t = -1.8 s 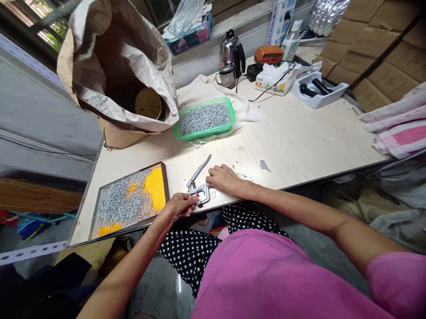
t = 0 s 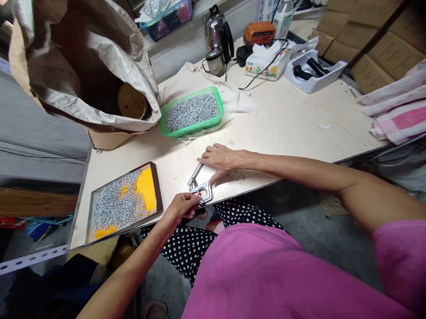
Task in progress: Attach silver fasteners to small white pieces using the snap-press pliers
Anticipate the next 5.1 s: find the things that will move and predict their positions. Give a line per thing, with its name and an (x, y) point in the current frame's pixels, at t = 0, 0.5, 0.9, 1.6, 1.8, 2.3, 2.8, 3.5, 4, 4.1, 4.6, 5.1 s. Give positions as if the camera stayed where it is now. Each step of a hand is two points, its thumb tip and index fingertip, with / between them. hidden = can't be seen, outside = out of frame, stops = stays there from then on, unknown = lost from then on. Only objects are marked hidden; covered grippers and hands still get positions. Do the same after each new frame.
silver snap-press pliers: (200, 186) (202, 185) (201, 185) (208, 176) (208, 174) (193, 176) (189, 187) (188, 187) (188, 187) (188, 187) (188, 187) (194, 183)
left hand: (207, 196)/(197, 203) (205, 197)/(198, 203) (202, 195)/(197, 204) (212, 181)/(209, 165) (210, 178)/(210, 172) (212, 184)/(211, 171) (223, 195)/(220, 181) (142, 187)/(145, 182) (152, 197)/(149, 188) (148, 203)/(150, 195) (145, 195)/(149, 199) (177, 193)/(178, 193)
right hand: (209, 179)/(203, 164) (214, 181)/(204, 166) (212, 182)/(210, 168) (219, 180)/(212, 165) (215, 177)/(215, 171) (209, 169)/(205, 160) (190, 181)/(189, 180) (179, 107)/(175, 100) (196, 173)/(186, 166) (200, 174)/(191, 168) (202, 184)/(195, 182) (205, 184)/(207, 184)

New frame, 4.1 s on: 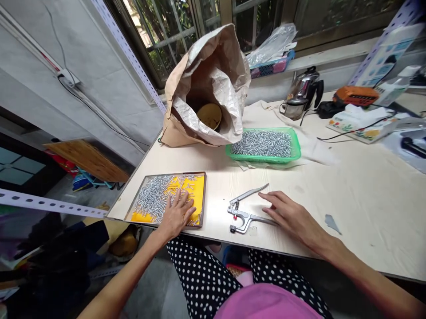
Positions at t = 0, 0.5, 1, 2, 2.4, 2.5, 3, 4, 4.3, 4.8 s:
silver snap-press pliers: (241, 213) (242, 212) (241, 209) (242, 212) (241, 213) (241, 213) (247, 213) (258, 206) (239, 210) (236, 213)
small silver fastener: hidden hidden (233, 210) (237, 221) (238, 224) (238, 225) hidden hidden hidden hidden
left hand: (191, 207)/(192, 199) (190, 197)/(191, 203) (230, 213)/(227, 213) (243, 224)/(235, 225) (245, 227)/(236, 230) (246, 227)/(236, 231) (247, 223)/(244, 214) (260, 210)/(257, 203) (276, 237)/(275, 215) (287, 254)/(275, 229)
right hand: (267, 207)/(256, 195) (266, 219)/(255, 212) (258, 217)/(258, 218) (258, 218)/(257, 217) (260, 223)/(252, 194) (260, 222)/(252, 197) (260, 221)/(251, 199) (262, 210)/(262, 203) (263, 196)/(260, 190) (235, 219)/(235, 218)

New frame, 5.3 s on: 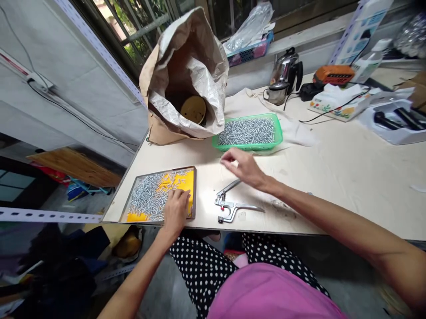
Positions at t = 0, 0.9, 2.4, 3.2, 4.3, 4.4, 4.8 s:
silver snap-press pliers: (228, 204) (229, 202) (231, 205) (229, 207) (248, 201) (247, 200) (228, 203)
small silver fastener: hidden (217, 205) (223, 215) (223, 218) hidden hidden hidden
left hand: (189, 199)/(191, 198) (216, 204)/(211, 208) (230, 217)/(220, 221) (231, 220)/(220, 224) (247, 204)/(243, 200) (246, 203)/(242, 200) (260, 225)/(260, 205)
right hand: (221, 163)/(221, 164) (242, 206)/(243, 208) (243, 204)/(242, 207) (244, 212)/(239, 190) (250, 202)/(251, 201) (249, 201)/(250, 200) (251, 190)/(252, 186)

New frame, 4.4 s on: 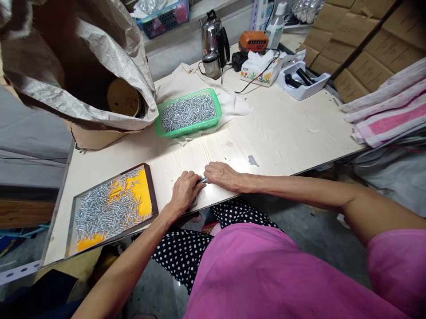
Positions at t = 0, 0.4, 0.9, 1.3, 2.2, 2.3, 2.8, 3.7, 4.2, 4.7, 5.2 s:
silver snap-press pliers: (202, 181) (185, 189) (182, 198) (182, 197) (186, 192) (187, 191) (187, 192) (187, 193) (198, 182) (192, 175) (183, 186)
left hand: (204, 183)/(200, 181) (218, 198)/(214, 181) (226, 217)/(224, 204) (135, 204)/(139, 205) (186, 197)/(180, 204) (187, 199)/(179, 205) (190, 204)/(180, 210) (185, 202)/(181, 205) (202, 191)/(199, 175) (198, 182)/(193, 170) (221, 195)/(214, 179)
right hand: (206, 180)/(208, 179) (205, 170)/(206, 166) (183, 201)/(186, 201) (161, 171)/(162, 173) (203, 191)/(204, 192) (204, 190)/(204, 192) (205, 189)/(204, 193) (204, 194)/(195, 179) (209, 190)/(204, 174) (200, 176)/(195, 165) (187, 169)/(185, 168)

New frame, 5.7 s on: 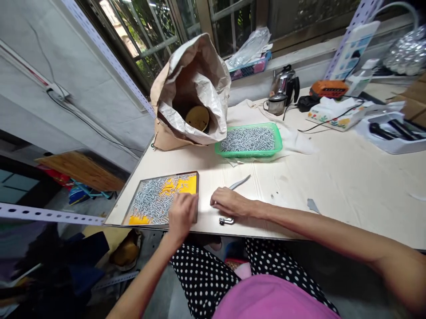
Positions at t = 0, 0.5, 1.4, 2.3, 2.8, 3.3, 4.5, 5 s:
left hand: (198, 202)/(201, 201) (183, 186)/(187, 189) (228, 211)/(222, 216) (229, 216)/(221, 221) (231, 216)/(221, 222) (225, 214)/(221, 221) (261, 226)/(260, 206) (267, 238)/(262, 222)
right hand: (214, 204)/(214, 206) (249, 166)/(244, 159) (241, 207)/(241, 208) (246, 215)/(237, 187) (247, 211)/(237, 189) (248, 213)/(249, 198) (254, 199)/(254, 191) (221, 214)/(223, 214)

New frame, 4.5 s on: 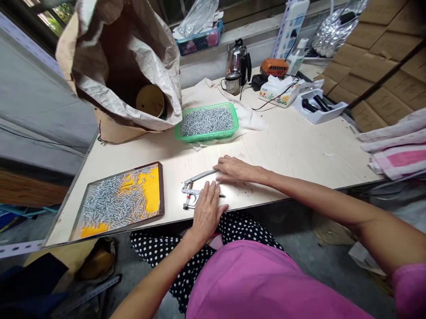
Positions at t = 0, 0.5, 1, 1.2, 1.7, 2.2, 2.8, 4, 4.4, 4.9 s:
silver snap-press pliers: (193, 188) (191, 191) (189, 197) (191, 193) (193, 194) (195, 196) (195, 195) (195, 196) (195, 196) (206, 188)
left hand: (223, 203)/(221, 185) (229, 211)/(225, 199) (149, 182)/(153, 181) (148, 180)/(151, 182) (173, 186)/(174, 184) (191, 202)/(186, 206) (195, 205)/(188, 211) (198, 209)/(186, 214) (196, 208)/(186, 216) (211, 196)/(210, 178)
right hand: (217, 180)/(217, 172) (187, 201)/(190, 201) (183, 209)/(185, 208) (184, 210)/(187, 210) (202, 121)/(196, 116) (212, 198)/(213, 197) (213, 195)/(214, 196) (214, 198)/(203, 174) (214, 196)/(204, 179) (214, 197)/(209, 178)

